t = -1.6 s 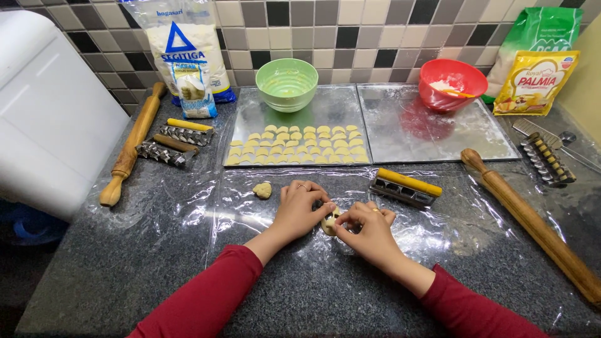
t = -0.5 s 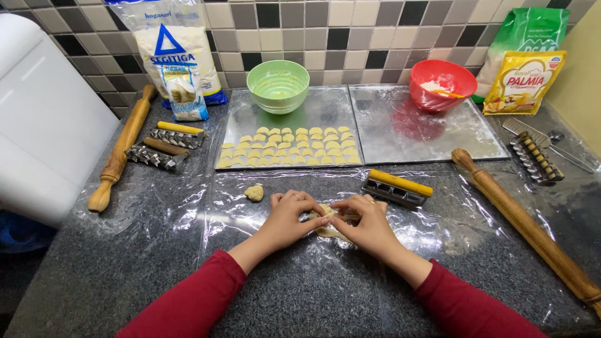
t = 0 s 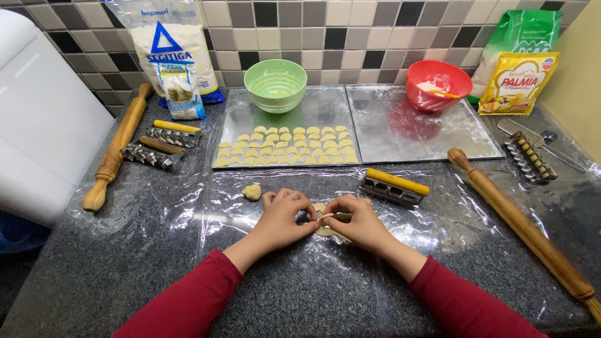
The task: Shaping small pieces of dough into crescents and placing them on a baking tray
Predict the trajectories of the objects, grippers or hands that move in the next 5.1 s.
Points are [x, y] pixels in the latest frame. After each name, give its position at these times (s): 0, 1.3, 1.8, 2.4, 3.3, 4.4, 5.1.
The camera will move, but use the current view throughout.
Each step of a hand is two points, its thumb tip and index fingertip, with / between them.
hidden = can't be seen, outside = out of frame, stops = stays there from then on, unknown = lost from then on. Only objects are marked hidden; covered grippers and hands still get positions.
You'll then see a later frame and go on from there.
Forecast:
small crescent dough piece: [325, 216] [330, 209] [324, 209] [220, 129] [231, 136] [246, 139] [246, 139]
left hand: [317, 227]/[314, 222] [321, 216]/[320, 211] [318, 213]/[320, 206] [220, 127]/[220, 131] [225, 130]/[230, 135] [302, 185]/[306, 176] [326, 207]/[326, 202]
right hand: [324, 225]/[325, 217] [331, 206]/[330, 196] [329, 213]/[327, 197] [328, 217]/[324, 208] [330, 223]/[325, 216] [352, 197]/[348, 185] [335, 220]/[334, 207]

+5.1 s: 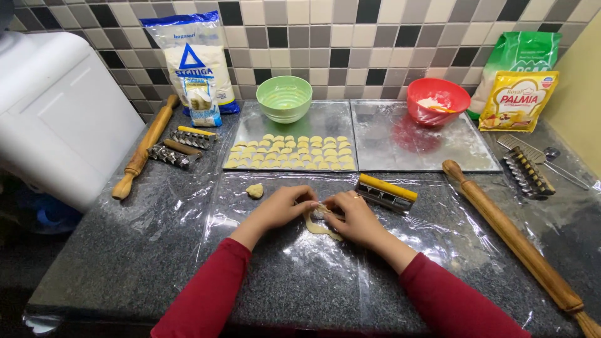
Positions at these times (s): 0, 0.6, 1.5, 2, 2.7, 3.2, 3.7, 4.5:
pale yellow dough scrap: [317, 223] [308, 229] hidden hidden hidden [344, 167] stops
left hand: [317, 206]/[317, 202] [308, 212]/[313, 215] [344, 170]/[356, 165] [271, 150]/[328, 133] [311, 164]/[357, 165] [347, 169]/[346, 172] [342, 166]/[347, 164] [352, 182]/[350, 161]
right hand: [327, 220]/[326, 208] [318, 236]/[316, 227] [318, 184]/[318, 157] [287, 225]/[290, 174] [332, 178]/[330, 151] [351, 169]/[341, 158] [344, 169]/[344, 160] [344, 167]/[343, 156]

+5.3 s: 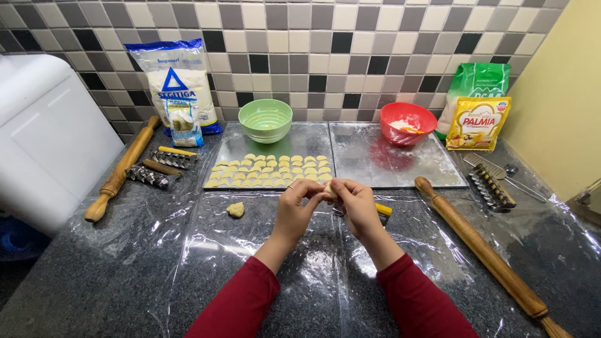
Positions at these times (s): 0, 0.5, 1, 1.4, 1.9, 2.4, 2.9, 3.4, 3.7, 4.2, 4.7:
pale yellow dough scrap: [329, 190] [320, 186] [316, 189] [320, 188] [322, 191] [320, 184] [324, 192] [319, 195] [318, 190] [322, 191] [318, 184]
left hand: [327, 193]/[324, 189] [314, 182]/[315, 182] [312, 180]/[314, 187] [329, 188]/[323, 185] [325, 192]/[322, 192] [318, 185]/[318, 184] [313, 182]/[319, 191] [317, 181]/[317, 185] [319, 182]/[318, 185] [323, 187]/[319, 189] [318, 183]/[316, 184]
right hand: [332, 180]/[325, 181] [321, 189]/[321, 183] [312, 195]/[316, 185] [327, 185]/[328, 186] [324, 188]/[325, 188] [320, 191]/[325, 183] [331, 183]/[325, 186] [322, 187]/[320, 188] [315, 191]/[316, 189] [326, 184]/[323, 186] [326, 186]/[325, 183]

